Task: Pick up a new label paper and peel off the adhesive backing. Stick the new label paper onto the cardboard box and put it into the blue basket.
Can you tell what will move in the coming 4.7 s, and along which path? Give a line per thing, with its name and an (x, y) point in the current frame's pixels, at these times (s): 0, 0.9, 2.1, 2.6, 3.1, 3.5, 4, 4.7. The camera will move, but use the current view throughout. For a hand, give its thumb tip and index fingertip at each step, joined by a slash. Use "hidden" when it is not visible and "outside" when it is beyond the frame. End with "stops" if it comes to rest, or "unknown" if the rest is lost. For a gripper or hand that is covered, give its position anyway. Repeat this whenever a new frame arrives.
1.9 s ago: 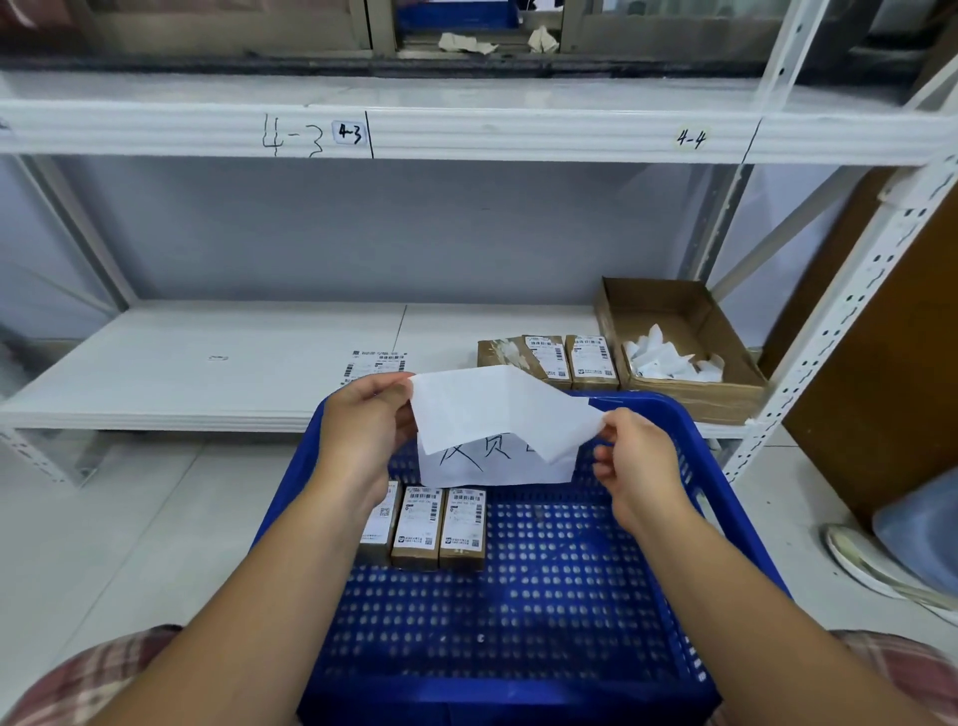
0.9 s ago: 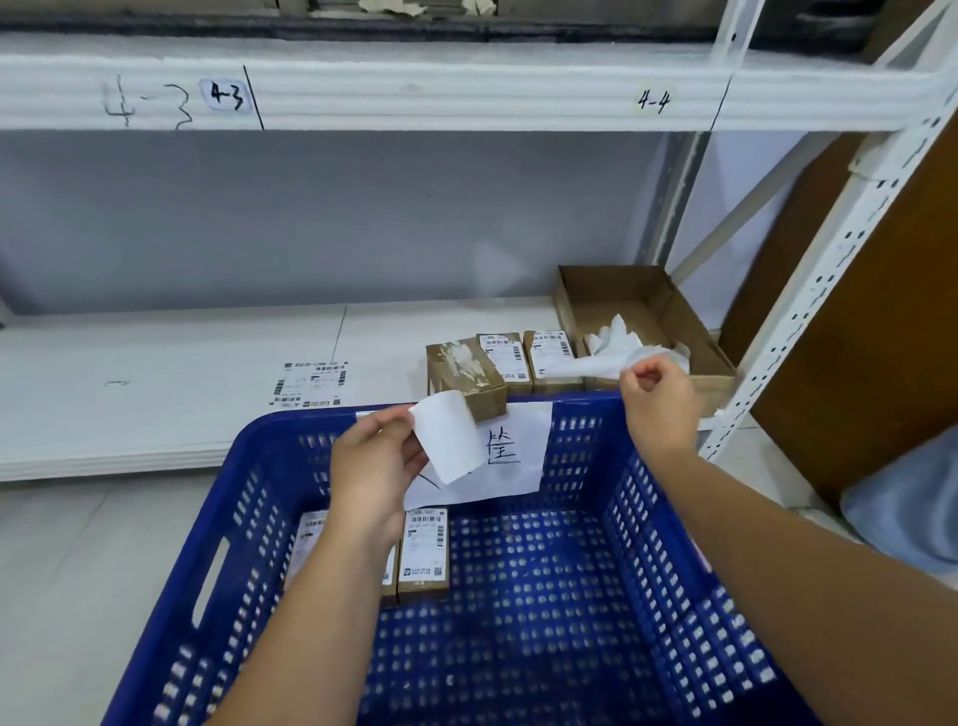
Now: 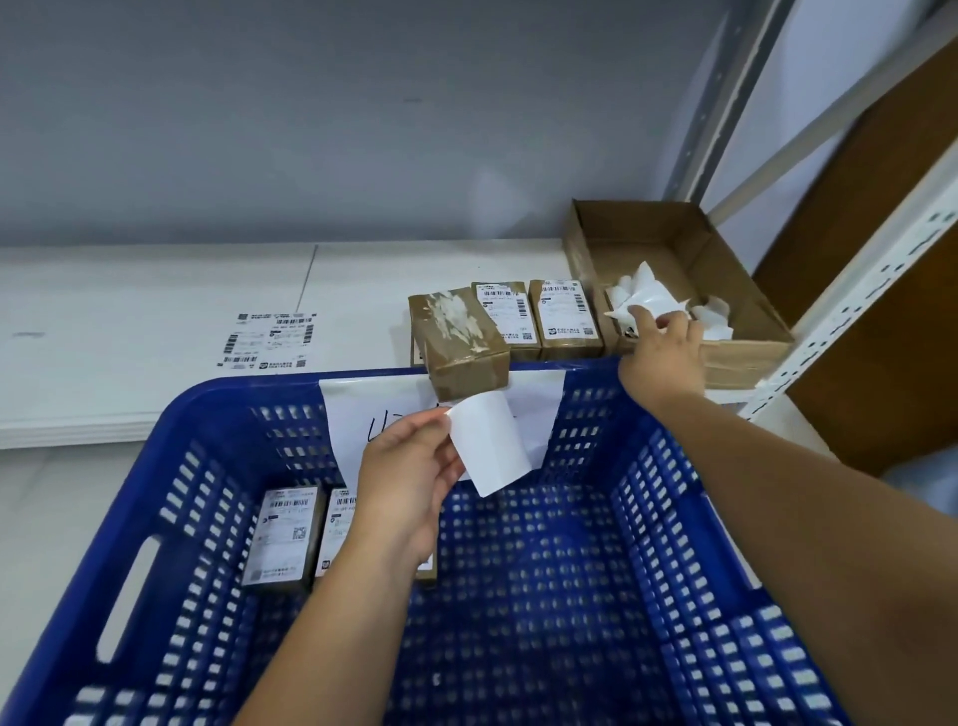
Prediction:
new white shipping label: (489, 442) (429, 398) (494, 324) (496, 311) (484, 392) (478, 422) (494, 419) (492, 420)
small taped cardboard box: (458, 341) (458, 341) (444, 345) (434, 351) (426, 399) (444, 422) (466, 423) (468, 430)
left hand: (448, 420)/(455, 412) (382, 385)/(386, 380) (437, 381)/(434, 372) (448, 390)/(359, 248) (337, 360)/(305, 258) (353, 387)/(312, 287) (370, 393)/(348, 302) (384, 394)/(358, 309)
right hand: (638, 356)/(639, 309) (482, 397)/(475, 389) (518, 331)/(504, 328) (530, 306)/(506, 313) (530, 394)/(490, 401) (529, 407)/(498, 428) (542, 399)/(512, 416) (542, 405)/(516, 417)

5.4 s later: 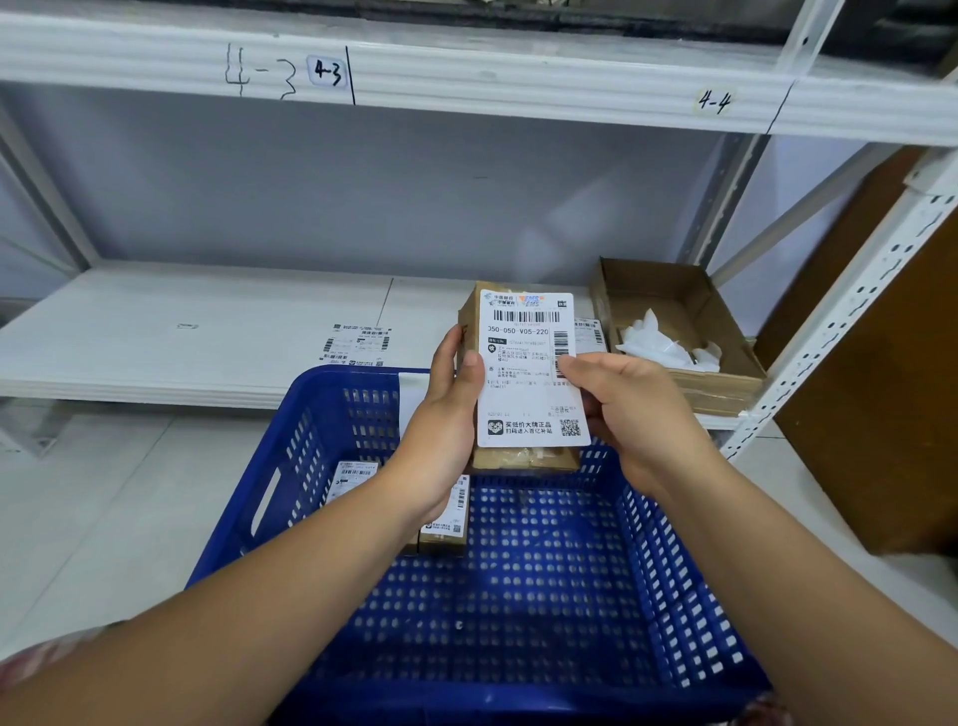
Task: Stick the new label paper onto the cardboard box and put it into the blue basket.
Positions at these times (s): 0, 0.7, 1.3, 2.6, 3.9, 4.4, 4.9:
new white shipping label: (530, 370) (529, 376) (525, 375) (546, 384) (510, 443) (577, 376) (531, 335)
small taped cardboard box: (521, 379) (522, 385) (519, 385) (543, 393) (513, 451) (575, 386) (532, 345)
left hand: (479, 345)/(469, 313) (481, 354)/(468, 322) (480, 355)/(463, 321) (497, 356)/(502, 327) (440, 324)/(499, 354) (546, 449)/(543, 364) (508, 411)/(506, 341)
right hand: (559, 360)/(543, 369) (556, 362)/(547, 376) (541, 367)/(546, 353) (568, 337)/(571, 286) (536, 353)/(533, 342) (623, 315)/(606, 324) (548, 419)/(561, 304)

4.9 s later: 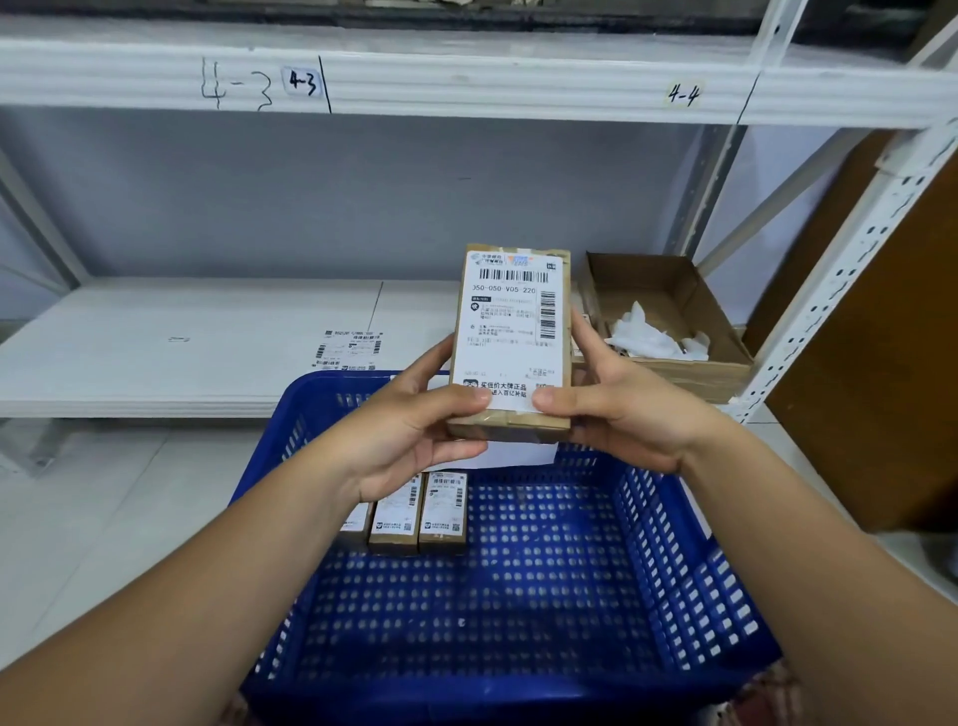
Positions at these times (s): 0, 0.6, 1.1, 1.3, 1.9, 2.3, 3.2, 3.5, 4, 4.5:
new white shipping label: (510, 331) (498, 359) (500, 361) (504, 348) (518, 408) (507, 429) (508, 416) (503, 446) (504, 507) (495, 509)
small taped cardboard box: (512, 341) (500, 369) (502, 373) (506, 359) (519, 415) (507, 433) (510, 429) (503, 456) (506, 513) (495, 514)
left hand: (489, 406)/(488, 339) (517, 405)/(499, 359) (518, 411)/(497, 368) (517, 397)/(487, 349) (493, 379)/(512, 387) (478, 359)/(499, 374) (489, 422)/(474, 400) (474, 443)/(476, 433) (476, 505)/(480, 498) (492, 540)/(482, 507)
right hand: (529, 413)/(540, 300) (504, 428)/(526, 320) (508, 406)/(522, 326) (518, 382)/(531, 315) (534, 354)/(537, 314) (533, 358)/(515, 355) (526, 407)/(534, 401) (514, 464)/(527, 443) (514, 522)/(515, 505) (502, 531)/(514, 502)

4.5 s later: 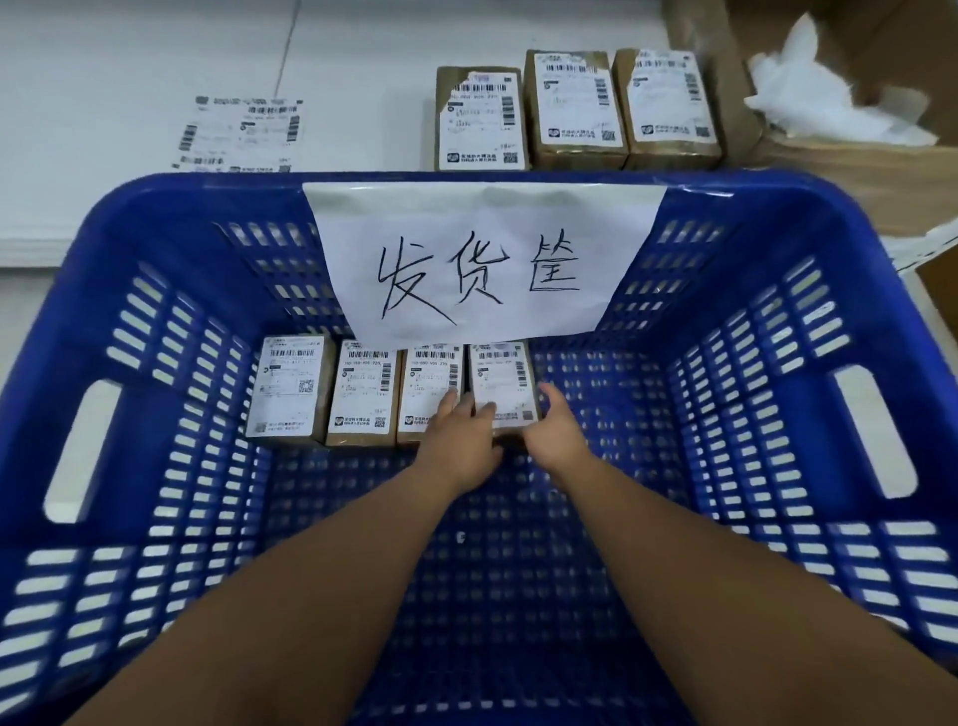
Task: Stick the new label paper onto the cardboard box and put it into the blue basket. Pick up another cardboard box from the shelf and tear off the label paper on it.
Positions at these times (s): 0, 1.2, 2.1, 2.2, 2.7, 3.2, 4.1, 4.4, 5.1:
small cardboard box with orange sticker: (481, 120) (481, 120) outside outside (504, 334) hidden hidden hidden hidden
old white shipping label: (481, 123) (481, 123) outside outside (482, 312) hidden hidden hidden outside
left hand: (501, 444)/(486, 394) (433, 145)/(439, 115) (372, 3)/outside outside unknown
right hand: (516, 429)/(534, 384) (529, 178)/(520, 143) outside outside (660, 214)/outside unknown

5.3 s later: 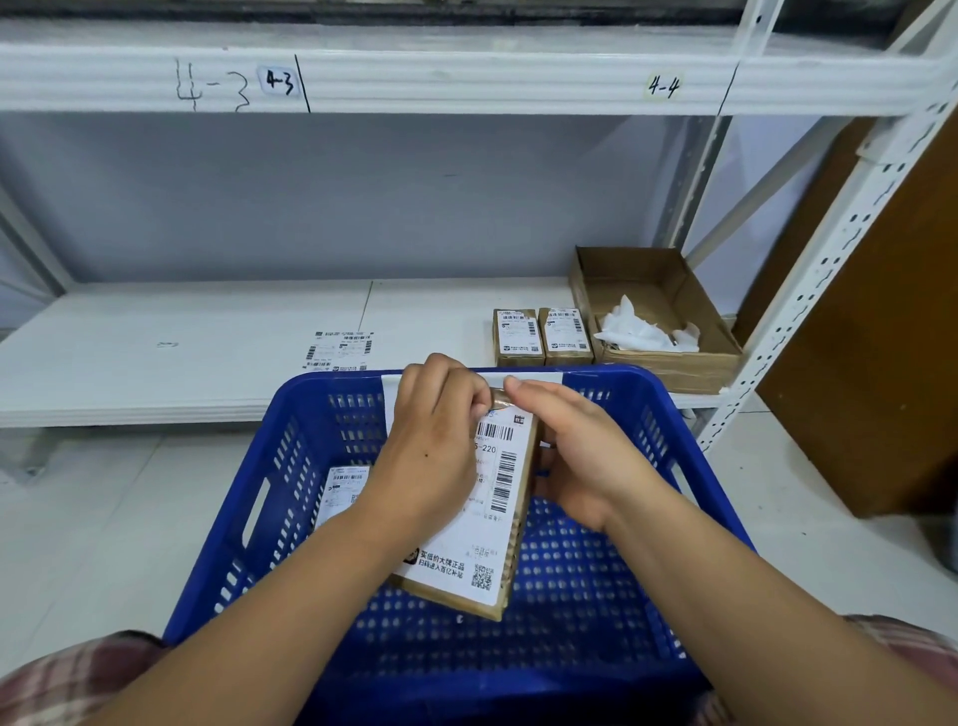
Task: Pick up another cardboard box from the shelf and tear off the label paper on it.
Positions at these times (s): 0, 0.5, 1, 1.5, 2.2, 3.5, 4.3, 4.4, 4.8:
small cardboard box with orange sticker: (473, 503) (471, 496) (470, 502) (489, 505) (498, 513) (502, 532) (525, 531) (527, 521) (501, 459)
old white shipping label: (472, 506) (468, 499) (465, 507) (488, 508) (499, 532) (505, 541) (529, 549) (531, 541) (498, 491)
left hand: (458, 403)/(481, 403) (503, 401)/(492, 376) (468, 398)/(482, 405) (518, 423)/(506, 401) (501, 421)/(504, 428) (502, 423)/(494, 438) (491, 426)/(498, 443) (495, 425)/(502, 436) (512, 401)/(479, 413)
right hand: (495, 384)/(493, 395) (509, 365)/(483, 393) (496, 372)/(489, 386) (507, 367)/(501, 387) (497, 380)/(496, 412) (478, 405)/(473, 426) (486, 396)/(476, 422) (490, 391)/(475, 416) (509, 347)/(521, 360)

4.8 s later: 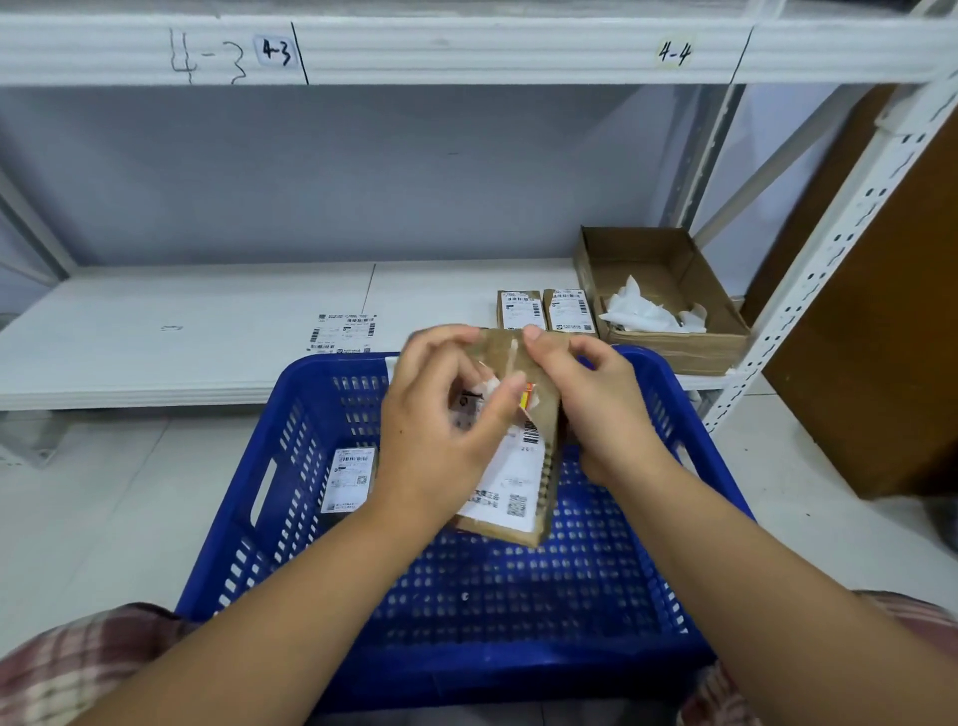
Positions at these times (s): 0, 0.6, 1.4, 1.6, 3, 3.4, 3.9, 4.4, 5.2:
small cardboard box with orange sticker: (506, 436) (496, 398) (482, 395) (482, 395) (480, 381) (479, 381) (476, 373) (475, 367) (481, 355)
old white shipping label: (503, 467) (441, 382) (434, 363) (432, 361) (439, 357) (436, 357) (432, 348) (417, 343) (397, 328)
left hand: (517, 375)/(484, 389) (478, 346)/(481, 362) (460, 342)/(468, 349) (454, 340)/(469, 345) (442, 323)/(438, 364) (434, 323)/(418, 370) (419, 306)/(414, 346) (392, 297)/(394, 339) (352, 286)/(365, 301)
right hand: (514, 322)/(526, 337) (482, 383)/(519, 328) (473, 386)/(487, 332) (479, 389)/(490, 334) (491, 368)/(517, 326) (494, 362)/(526, 322) (504, 354)/(529, 312) (518, 354)/(537, 307) (545, 343)/(547, 303)

